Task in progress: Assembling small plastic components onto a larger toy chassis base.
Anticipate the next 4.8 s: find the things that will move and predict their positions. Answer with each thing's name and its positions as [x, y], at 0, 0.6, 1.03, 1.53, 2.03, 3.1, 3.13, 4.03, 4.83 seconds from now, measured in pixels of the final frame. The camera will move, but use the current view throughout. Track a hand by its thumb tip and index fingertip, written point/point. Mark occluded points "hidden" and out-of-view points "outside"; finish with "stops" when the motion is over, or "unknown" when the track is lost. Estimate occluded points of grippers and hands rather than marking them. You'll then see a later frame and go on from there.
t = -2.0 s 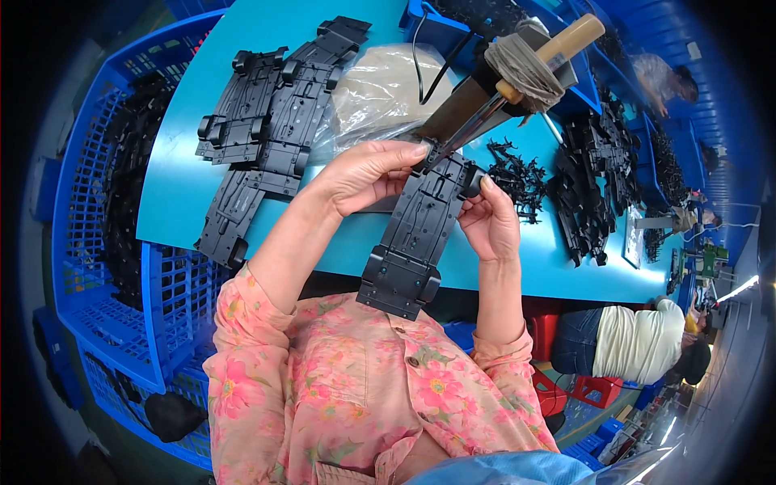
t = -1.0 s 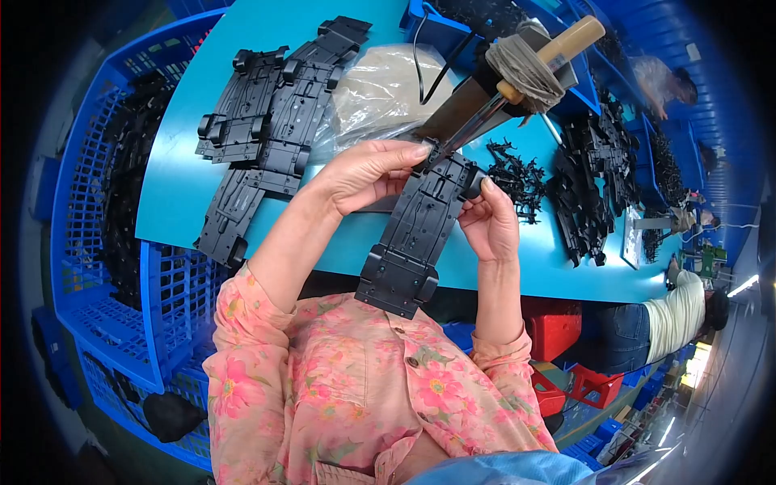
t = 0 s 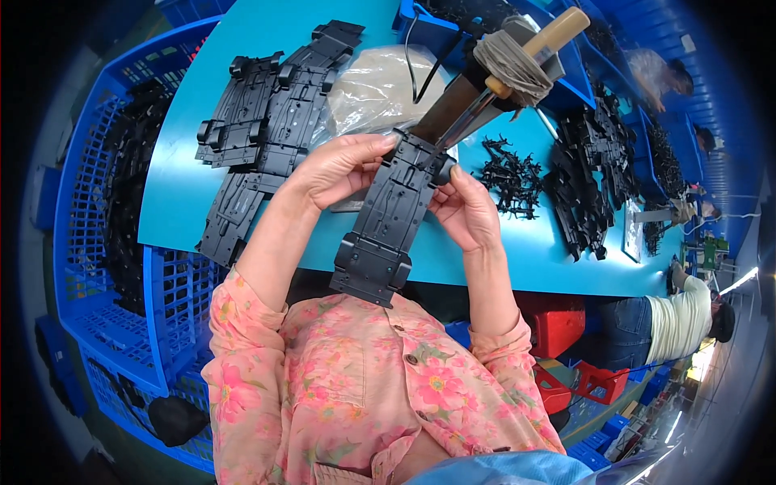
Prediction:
black plastic toy car chassis: [390, 216] [378, 209] [380, 210] [381, 210] [380, 210] [379, 210] [379, 211] [548, 199] hidden
left hand: [390, 138]/[399, 147] [380, 122]/[380, 132] [376, 125]/[380, 133] [377, 124]/[383, 135] [376, 125]/[380, 134] [376, 128]/[381, 137] [376, 128]/[381, 138] [350, 213]/[368, 215] [224, 160]/[204, 141]
right hand: [460, 170]/[445, 172] [452, 160]/[434, 159] [451, 161]/[433, 158] [452, 162]/[431, 159] [452, 163]/[431, 157] [453, 164]/[429, 160] [452, 164]/[429, 160] [591, 236]/[591, 226] [553, 207]/[543, 194]

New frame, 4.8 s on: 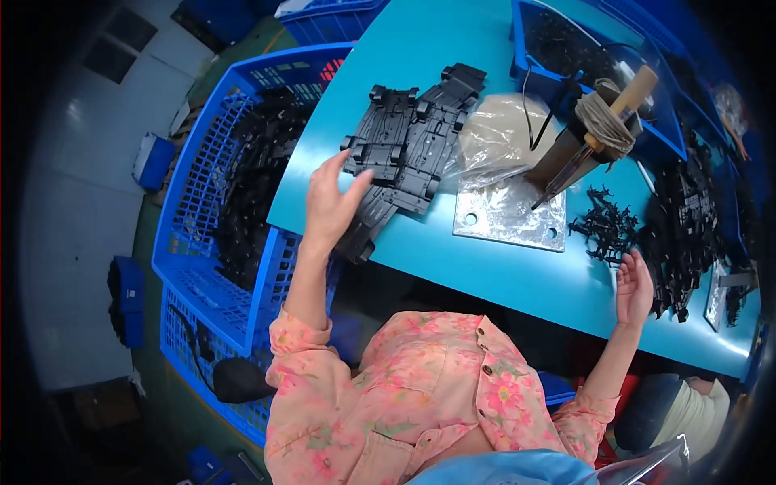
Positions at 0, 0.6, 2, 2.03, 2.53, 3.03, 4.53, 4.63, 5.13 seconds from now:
black plastic toy car chassis: [382, 133] [364, 113] [497, 329] [491, 330] [485, 311] [487, 307] [487, 315] stops
small black plastic axle component: hidden hidden hidden hidden hidden [579, 230] [521, 284] stops
left hand: [364, 175]/[347, 155] [352, 140]/[358, 144] [474, 350]/[486, 303] [476, 345]/[486, 302] [481, 291]/[502, 278] [485, 283]/[508, 279] [516, 300]/[521, 273] [516, 300]/[522, 273] [516, 292]/[520, 279]
right hand: [643, 262]/[635, 249] [609, 270]/[605, 258] [524, 325]/[517, 316] [519, 324]/[511, 317] [588, 266]/[588, 259] [582, 246]/[590, 241] [527, 294]/[533, 282] stops

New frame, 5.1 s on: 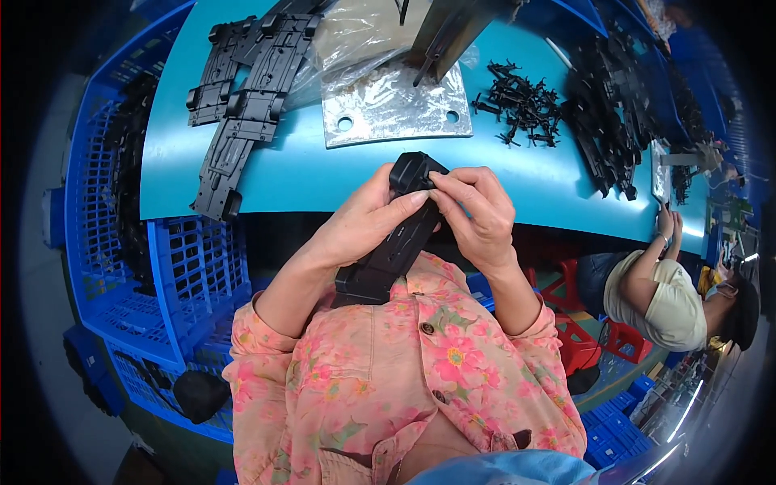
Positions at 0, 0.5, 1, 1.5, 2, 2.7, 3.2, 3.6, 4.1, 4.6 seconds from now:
left hand: [424, 191]/[427, 175] [423, 195]/[425, 176] [418, 205]/[420, 168] [421, 205]/[422, 171] [423, 204]/[426, 172] [423, 204]/[422, 178] [423, 207]/[419, 180] [414, 206]/[410, 175] [410, 204]/[411, 176] [393, 190]/[400, 164]
right hand: [439, 193]/[441, 176] [440, 196]/[441, 179] [433, 192]/[431, 168] [434, 193]/[432, 173] [436, 195]/[436, 175] [430, 193]/[435, 171] [430, 189]/[432, 177] [428, 191]/[423, 176] [425, 209]/[423, 196] [421, 202]/[411, 186]

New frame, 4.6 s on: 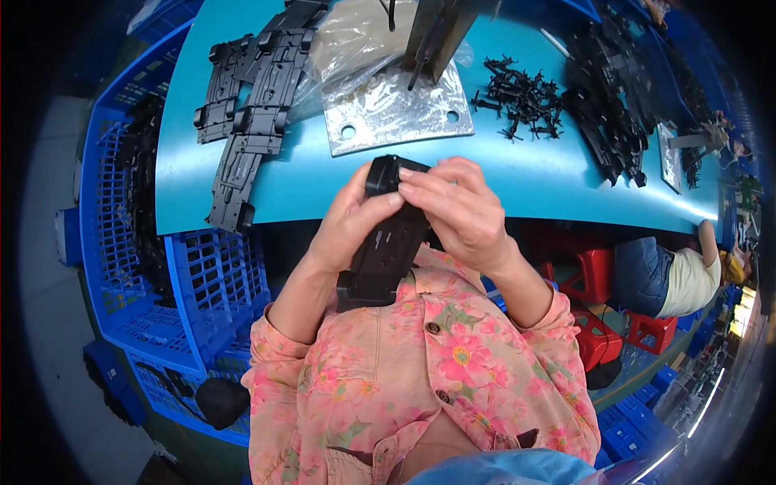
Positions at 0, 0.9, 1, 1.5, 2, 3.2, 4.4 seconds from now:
black plastic toy car chassis: [388, 233] [384, 234] [384, 234] [379, 232] [379, 235] [398, 211] [421, 206]
left hand: [397, 193]/[403, 168] [383, 167]/[397, 171] [385, 169]/[398, 172] [378, 170]/[391, 170] [378, 180]/[389, 171] [385, 150]/[381, 128] [399, 130]/[411, 135]
right hand: [425, 203]/[412, 188] [432, 202]/[423, 179] [432, 202]/[424, 180] [424, 199]/[421, 178] [425, 203]/[421, 188] [454, 136]/[429, 132] [468, 139]/[450, 142]

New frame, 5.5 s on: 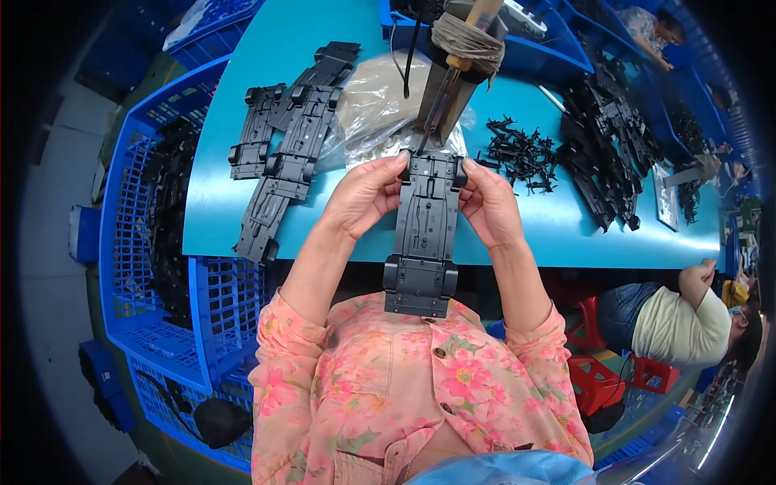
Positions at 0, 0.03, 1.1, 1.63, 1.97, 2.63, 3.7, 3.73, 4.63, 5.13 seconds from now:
black plastic toy car chassis: [426, 230] [425, 231] [423, 230] [423, 230] [422, 230] [421, 232] [398, 225] [397, 225] [378, 214] [378, 212]
left hand: [399, 156]/[412, 162] [400, 156]/[412, 162] [398, 154]/[412, 160] [399, 155]/[409, 160] [399, 156]/[407, 161] [398, 156]/[409, 160] [379, 156]/[389, 160] [377, 155]/[388, 159] [373, 137]/[380, 146] [373, 137]/[380, 146]
right hand: [471, 162]/[454, 170] [472, 162]/[454, 170] [473, 163]/[453, 171] [473, 165]/[454, 172] [471, 166]/[454, 172] [472, 167]/[456, 172] [444, 173]/[434, 170] [443, 174]/[433, 170] [435, 171]/[424, 165] [437, 171]/[426, 163]

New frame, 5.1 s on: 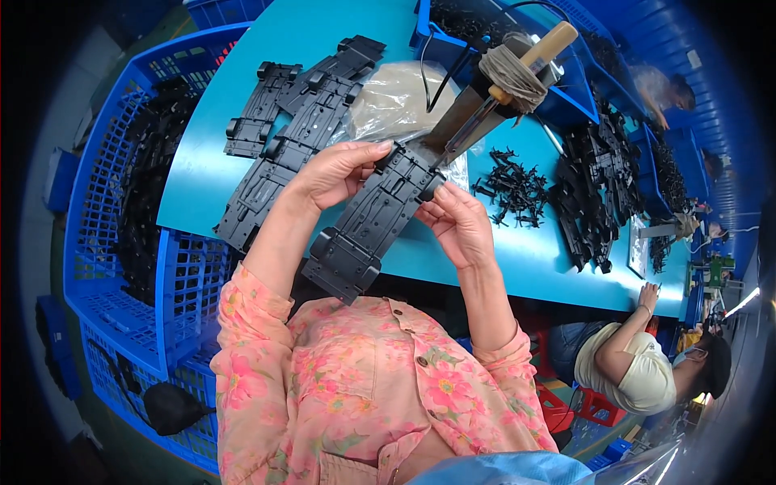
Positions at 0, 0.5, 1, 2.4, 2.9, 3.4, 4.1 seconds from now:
black plastic toy car chassis: [375, 219] [373, 219] [373, 218] [417, 224] stops
left hand: [387, 143]/[390, 153] [386, 143]/[389, 153] [386, 142]/[390, 153] [429, 145]/[426, 159] [430, 141]/[428, 157] stops
right hand: [442, 190]/[431, 180] [441, 191]/[430, 182] [441, 190]/[431, 181] [484, 185]/[469, 181] stops

